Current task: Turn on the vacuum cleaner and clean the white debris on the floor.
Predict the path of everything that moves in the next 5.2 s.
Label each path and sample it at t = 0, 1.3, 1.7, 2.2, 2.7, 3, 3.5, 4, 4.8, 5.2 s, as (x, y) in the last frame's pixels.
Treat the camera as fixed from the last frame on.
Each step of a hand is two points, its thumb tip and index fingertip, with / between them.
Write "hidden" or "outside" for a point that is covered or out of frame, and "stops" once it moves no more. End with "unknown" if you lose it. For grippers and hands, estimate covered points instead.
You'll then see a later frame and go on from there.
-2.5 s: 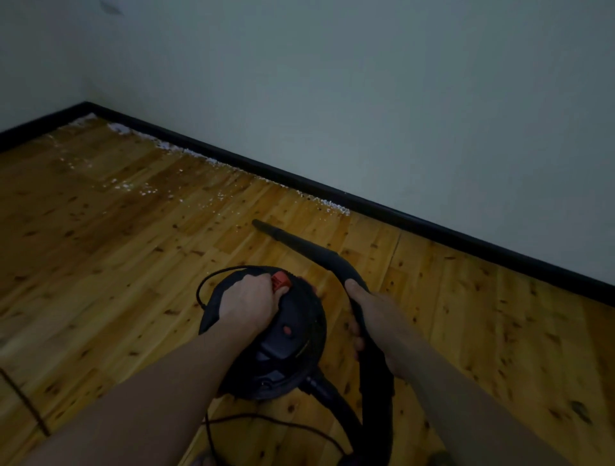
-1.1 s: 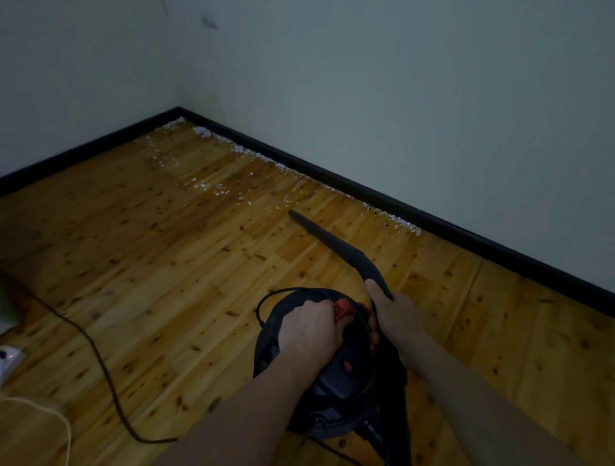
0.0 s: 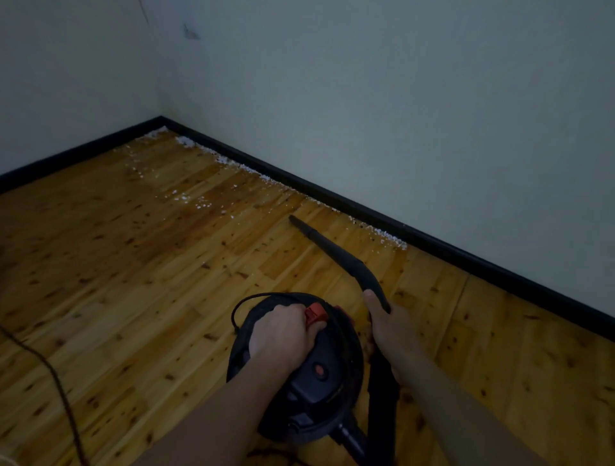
black canister vacuum cleaner: (298, 367) (334, 387) (335, 390) (332, 387) (328, 388) (326, 388) (303, 367) (297, 366) (277, 330) (271, 314)
black vacuum hose wand with crevice nozzle: (361, 273) (450, 314) (478, 320) (492, 336) (494, 351) (492, 347) (469, 325) (446, 315) (392, 266) (372, 248)
left hand: (324, 316)/(303, 320) (367, 335)/(342, 336) (366, 337)/(339, 341) (367, 333)/(340, 339) (366, 335)/(341, 340) (366, 339)/(340, 343) (342, 320)/(317, 323) (335, 320)/(311, 324) (309, 288)/(288, 293) (300, 274)/(281, 278)
right hand: (366, 292)/(370, 329) (454, 335)/(453, 377) (492, 346)/(477, 390) (497, 361)/(487, 410) (498, 379)/(484, 422) (496, 375)/(483, 421) (470, 358)/(452, 402) (449, 344)/(431, 385) (396, 289)/(385, 323) (374, 270)/(367, 300)

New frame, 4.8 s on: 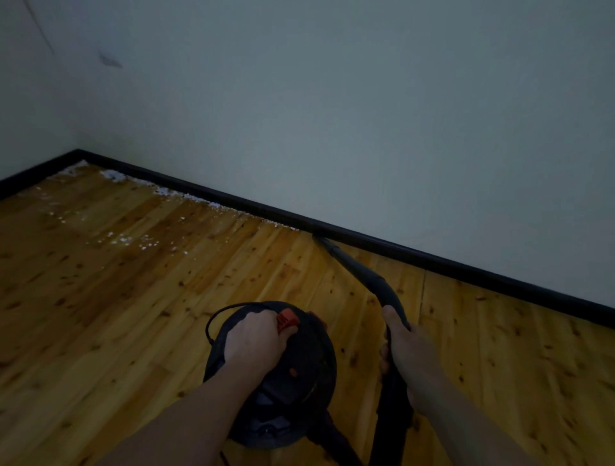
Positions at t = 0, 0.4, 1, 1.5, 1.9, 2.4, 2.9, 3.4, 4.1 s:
black canister vacuum cleaner: (272, 374) (261, 358) (234, 361) (237, 358) (214, 355) (194, 358) (192, 368) (184, 391) (171, 406)
black vacuum hose wand with crevice nozzle: (378, 285) (355, 272) (334, 269) (318, 259) (302, 252) (276, 253) (262, 262) (238, 287) (223, 293)
left hand: (296, 321)/(275, 331) (284, 308)/(264, 316) (258, 308)/(238, 318) (261, 308)/(241, 318) (237, 305)/(217, 315) (216, 306)/(196, 316) (213, 312)/(192, 323) (208, 330)/(187, 340) (195, 343)/(173, 355)
right hand: (385, 307)/(383, 343) (362, 292)/(361, 324) (339, 288)/(337, 321) (323, 277)/(320, 309) (308, 270)/(306, 298) (281, 271)/(279, 299) (272, 281)/(273, 312) (250, 306)/(257, 338) (232, 314)/(237, 347)

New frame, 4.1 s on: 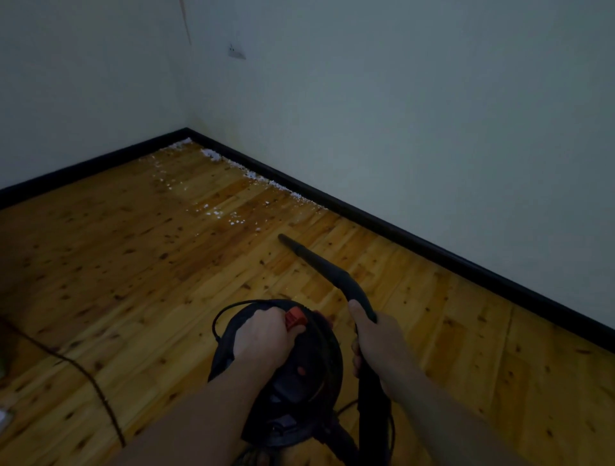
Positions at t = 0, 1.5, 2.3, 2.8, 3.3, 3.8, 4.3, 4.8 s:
black canister vacuum cleaner: (278, 373) (285, 359) (265, 359) (246, 298) (255, 268) (255, 259) (260, 251) (261, 252)
black vacuum hose wand with crevice nozzle: (345, 282) (367, 271) (334, 261) (310, 211) (312, 197) (313, 194) (314, 194) (325, 194)
left hand: (303, 321)/(282, 327) (312, 300)/(287, 316) (286, 314)/(270, 319) (268, 259)/(255, 262) (279, 237)/(261, 242) (281, 224)/(267, 229) (284, 218)/(272, 226) (284, 217)/(272, 224)
right hand: (351, 303)/(353, 335) (372, 288)/(374, 322) (334, 276)/(332, 305) (310, 221)/(310, 250) (310, 208)/(311, 225) (314, 207)/(311, 228) (313, 206)/(313, 223) (325, 205)/(323, 225)

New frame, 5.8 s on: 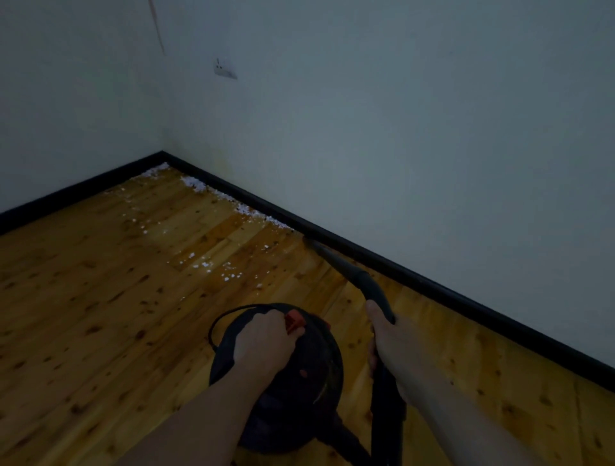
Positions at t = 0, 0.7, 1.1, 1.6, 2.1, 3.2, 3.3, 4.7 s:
black canister vacuum cleaner: (278, 378) (240, 364) (232, 359) (235, 373) (231, 408) (232, 431) (228, 430) (189, 397)
black vacuum hose wand with crevice nozzle: (364, 282) (327, 258) (309, 250) (314, 265) (311, 298) (276, 337) (271, 335) (208, 293)
left hand: (303, 323)/(282, 328) (262, 312)/(243, 321) (252, 307)/(234, 317) (257, 318)/(238, 326) (253, 345)/(233, 355) (249, 371)/(234, 373) (246, 370)/(233, 373) (202, 336)/(188, 346)
right hand: (366, 297)/(364, 336) (328, 275)/(327, 303) (311, 262)/(315, 291) (317, 282)/(322, 312) (318, 321)/(325, 355) (287, 368)/(295, 404) (283, 362)/(292, 400) (215, 312)/(229, 341)

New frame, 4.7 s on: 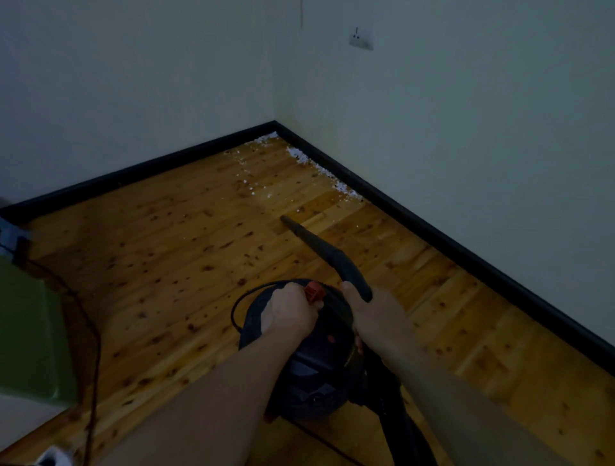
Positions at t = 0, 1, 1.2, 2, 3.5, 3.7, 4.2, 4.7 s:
black canister vacuum cleaner: (302, 350) (338, 340) (344, 350) (358, 403) (362, 373) (356, 347) (349, 308) (347, 295)
black vacuum hose wand with crevice nozzle: (340, 262) (406, 266) (422, 275) (473, 336) (464, 302) (452, 276) (425, 232) (417, 218)
left hand: (318, 300)/(304, 305) (364, 297)/(344, 297) (371, 308)/(351, 307) (390, 354)/(368, 353) (394, 362)/(369, 322) (387, 338)/(362, 302) (380, 295)/(357, 271) (378, 280)/(349, 261)
right hand: (346, 282)/(352, 312) (411, 286)/(415, 319) (428, 297)/(432, 332) (483, 368)/(481, 408) (470, 326)/(470, 369) (457, 297)/(455, 333) (428, 250)/(430, 282) (417, 230)/(418, 260)

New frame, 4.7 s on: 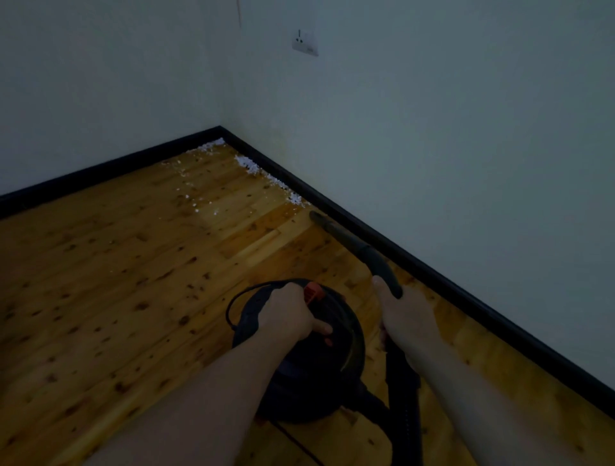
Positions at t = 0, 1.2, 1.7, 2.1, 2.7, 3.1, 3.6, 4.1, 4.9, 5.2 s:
black canister vacuum cleaner: (299, 351) (268, 343) (277, 317) (276, 320) (277, 312) (280, 315) (265, 295) (256, 283) (216, 282) (205, 294)
black vacuum hose wand with crevice nozzle: (372, 258) (363, 245) (354, 230) (345, 227) (339, 218) (343, 218) (325, 196) (309, 186) (281, 187) (268, 194)
left hand: (333, 328)/(300, 306) (301, 322)/(272, 300) (308, 298)/(283, 282) (308, 302)/(281, 286) (309, 296)/(282, 281) (312, 298)/(284, 281) (290, 273)/(262, 263) (277, 256)/(249, 251) (240, 259)/(213, 254) (229, 270)/(201, 263)
right hand: (372, 274)/(376, 308) (365, 259)/(364, 290) (357, 244)/(360, 273) (348, 242)/(349, 269) (340, 234)/(344, 261) (347, 230)/(349, 258) (329, 210)/(330, 234) (310, 197)/(313, 223) (283, 198)/(286, 221) (270, 208)/(275, 234)

